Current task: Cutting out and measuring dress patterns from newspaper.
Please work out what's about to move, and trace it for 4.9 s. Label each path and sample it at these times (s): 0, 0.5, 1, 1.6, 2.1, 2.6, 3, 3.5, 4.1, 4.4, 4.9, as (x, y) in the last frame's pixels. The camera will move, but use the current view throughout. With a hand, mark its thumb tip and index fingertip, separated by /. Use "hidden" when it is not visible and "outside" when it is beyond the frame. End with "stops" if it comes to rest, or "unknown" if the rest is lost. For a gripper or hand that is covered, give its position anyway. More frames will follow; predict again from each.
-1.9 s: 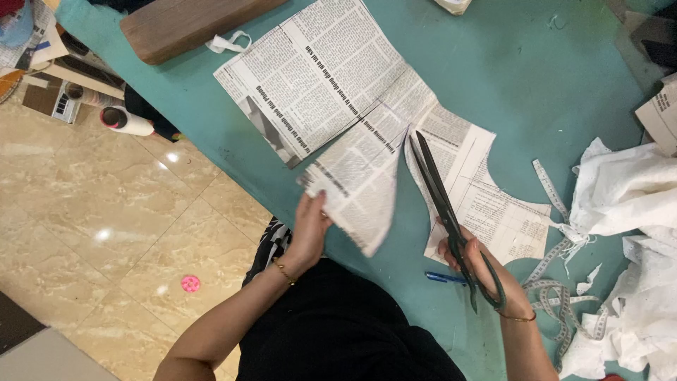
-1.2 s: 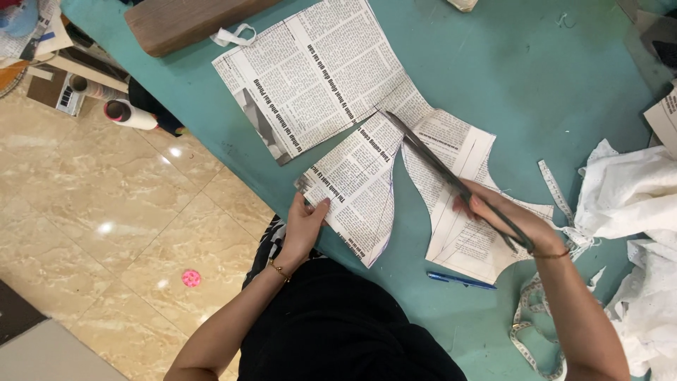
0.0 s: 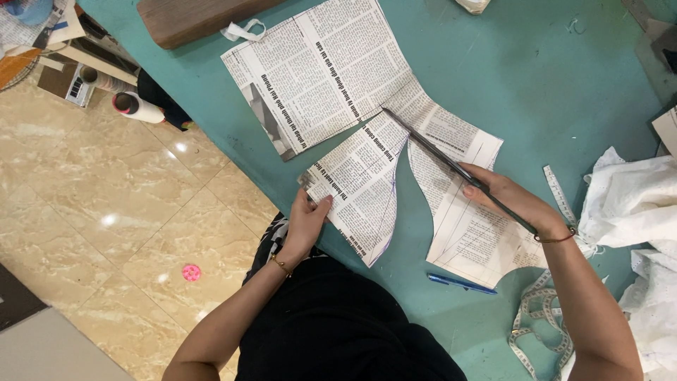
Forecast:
large black tailor's scissors: (461, 173) (463, 173) (552, 129) (587, 132) stops
bell-shaped newspaper sleeve pattern: (358, 190) (358, 186) (354, 183) (366, 179) (363, 177) (367, 175) (385, 189) (414, 133) (409, 151) (414, 158) (422, 165)
large newspaper sheet with bodice pattern: (410, 105) (410, 105) (410, 105) (410, 105) (521, 93) (582, 106) outside outside outside hidden hidden
left hand: (330, 197)/(325, 188) (330, 195)/(325, 186) (315, 184)/(294, 161) (324, 178)/(316, 158) (321, 176)/(313, 157) (327, 171)/(322, 160) (339, 184)/(336, 183) (348, 132)/(354, 133) (335, 124)/(312, 80) (374, 180)/(397, 160) (381, 191)/(405, 169)
right hand: (461, 192)/(456, 168) (461, 191)/(457, 168) (517, 163)/(550, 135) (484, 130)/(501, 110) (553, 23)/(544, 27) unknown

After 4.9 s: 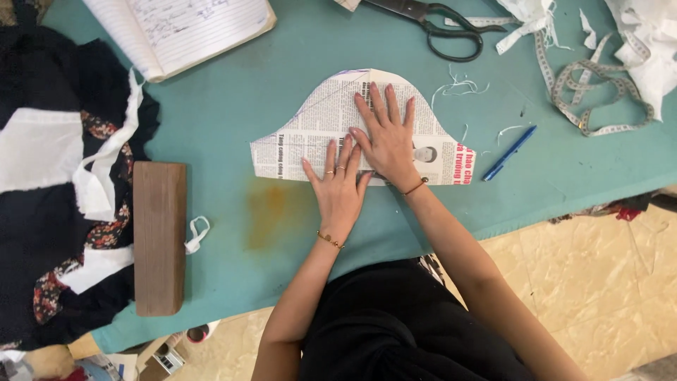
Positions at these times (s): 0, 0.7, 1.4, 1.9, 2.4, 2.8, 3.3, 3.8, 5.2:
large black tailor's scissors: (421, 13) (421, 13) (395, 26) (477, 141) (459, 206) (437, 192) (428, 203) (432, 199) (445, 159)
bell-shaped newspaper sleeve pattern: (360, 129) (327, 151) (321, 169) (328, 164) (332, 162) (333, 160) (332, 160) (332, 160) (335, 154)
left hand: (370, 174)/(357, 146) (359, 154)/(348, 129) (378, 153)/(361, 129) (387, 159)/(369, 129) (400, 177)/(380, 133) (400, 177)/(380, 133) (402, 177)/(383, 135) (403, 177)/(382, 134) (407, 177)/(381, 129)
right hand: (351, 131)/(356, 95) (382, 195)/(375, 172) (424, 50)/(428, 13) (496, 182)/(491, 152) (475, 225)/(455, 203) (448, 214)/(440, 191) (435, 227)/(432, 204) (438, 221)/(436, 198) (461, 180)/(449, 157)

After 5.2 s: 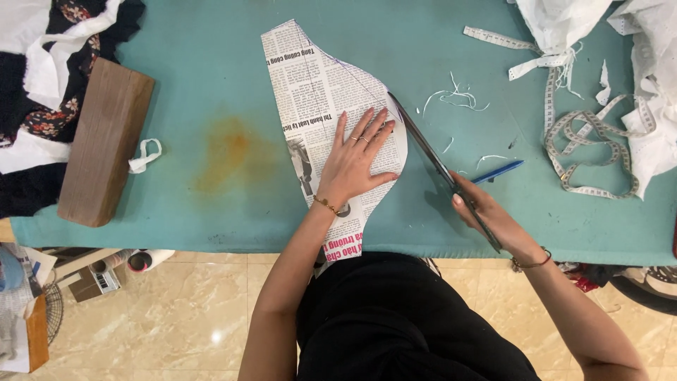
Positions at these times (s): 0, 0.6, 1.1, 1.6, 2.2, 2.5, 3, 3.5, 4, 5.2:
large black tailor's scissors: (444, 173) (452, 157) (456, 145) (459, 132) (454, 114) (447, 105) (434, 96) (423, 95) (414, 96) (405, 96)
right hand: (451, 200)/(447, 176) (461, 181)/(451, 159) (469, 171)/(459, 148) (471, 156)/(460, 135) (470, 135)/(459, 113) (465, 127)/(454, 104) (451, 118)/(438, 95) (435, 116)/(425, 97) (427, 116)/(418, 100) (412, 118)/(405, 99)

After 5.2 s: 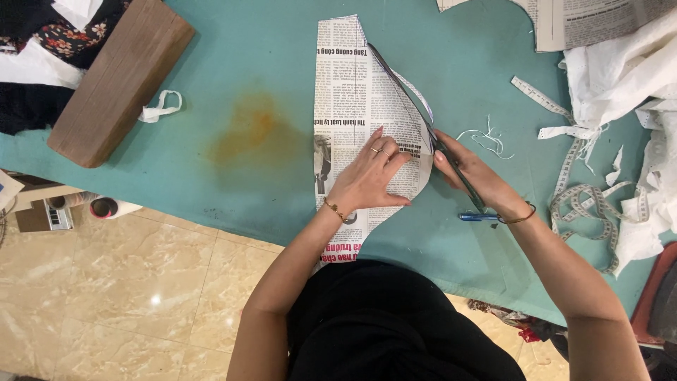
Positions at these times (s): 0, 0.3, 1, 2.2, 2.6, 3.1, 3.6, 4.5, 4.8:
large black tailor's scissors: (432, 131) (431, 132) (426, 136) (413, 240) (399, 248) (409, 252) (483, 159) (500, 156) (500, 156)
bell-shaped newspaper sleeve pattern: (364, 134) (363, 135) (362, 136) (322, 150) (313, 138) (317, 115) (334, 123) (363, 149) (375, 146)
left hand: (408, 206)/(407, 158) (408, 205)/(407, 158) (406, 200)/(405, 154) (313, 159)/(291, 129) (351, 185)/(350, 134) (349, 154)/(342, 107) (333, 156)/(295, 119) (368, 173)/(312, 139) (381, 179)/(352, 141)
right hand: (432, 154)/(429, 134) (433, 157)/(430, 135) (427, 156)/(421, 136) (413, 275)/(417, 245) (401, 284)/(402, 253) (395, 282)/(410, 257) (464, 191)/(499, 159) (421, 176)/(442, 141) (389, 183)/(398, 149)

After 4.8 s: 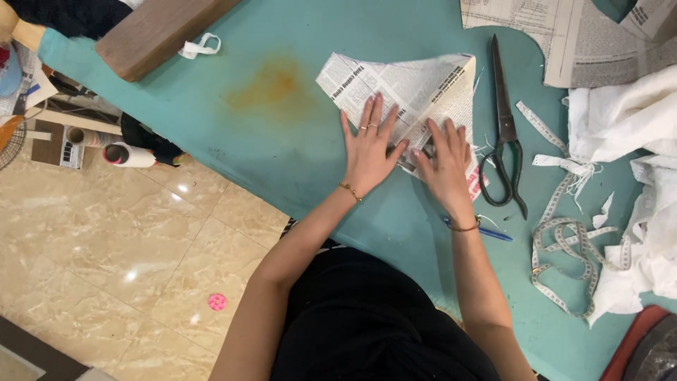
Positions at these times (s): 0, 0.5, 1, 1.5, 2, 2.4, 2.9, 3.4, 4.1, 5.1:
bell-shaped newspaper sleeve pattern: (415, 108) (415, 6) (464, 110) (480, 121) (468, 123) (463, 132) (471, 123) (487, 98) stops
large newspaper sheet with bodice pattern: (577, 44) (577, 44) (577, 44) (577, 44) (617, 36) (625, 39) (566, 1) (404, 112) (378, 69) (337, 64)
left hand: (409, 149)/(392, 106) (332, 77)/(340, 42) (380, 144)/(409, 140) (375, 137)/(398, 120) (369, 142)/(381, 121) (381, 148)/(388, 128) (384, 144)/(391, 121) (327, 90)/(355, 111) (310, 87)/(327, 85) (268, 31)/outside
right hand: (416, 155)/(432, 124) (437, 182)/(461, 155) (513, 342)/(542, 300) (485, 377)/(495, 379) (557, 82)/(571, 55) (580, 49)/(585, 25) (572, 38)/(567, 25) (428, 139)/(419, 134) (416, 150)/(431, 139) (408, 145)/(430, 132)

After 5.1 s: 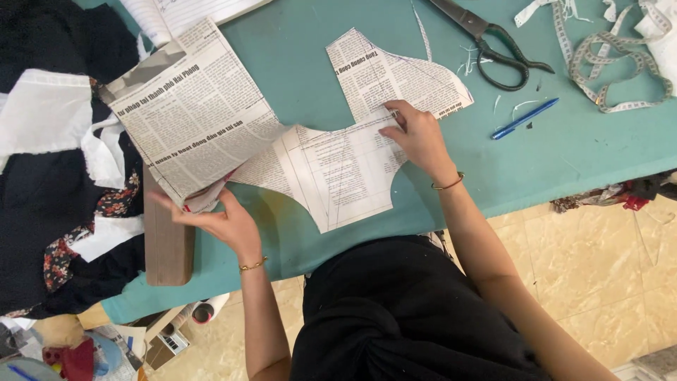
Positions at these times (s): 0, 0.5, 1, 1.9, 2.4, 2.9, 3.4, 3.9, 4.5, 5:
large newspaper sheet with bodice pattern: (277, 153) (280, 144) (277, 140) (279, 128) (289, 135) (291, 152) (303, 136) (300, 165) (280, 153) (286, 167)
left hand: (219, 188)/(174, 190) (284, 145)/(254, 118) (284, 138)/(262, 113) (267, 114)/(231, 79) (222, 148)/(213, 137) (213, 168)/(195, 174) (222, 167)/(209, 152) (203, 210)/(171, 214) (203, 165)/(178, 151) (345, 179)/(337, 137)
right hand: (382, 134)/(386, 107) (391, 137)/(395, 104) (392, 132)/(398, 106) (401, 132)/(407, 106) (425, 124)/(434, 107) (434, 113)/(440, 108) (450, 112)/(454, 106) (437, 114)/(443, 108) (435, 113)/(440, 106) (505, 15)/outside

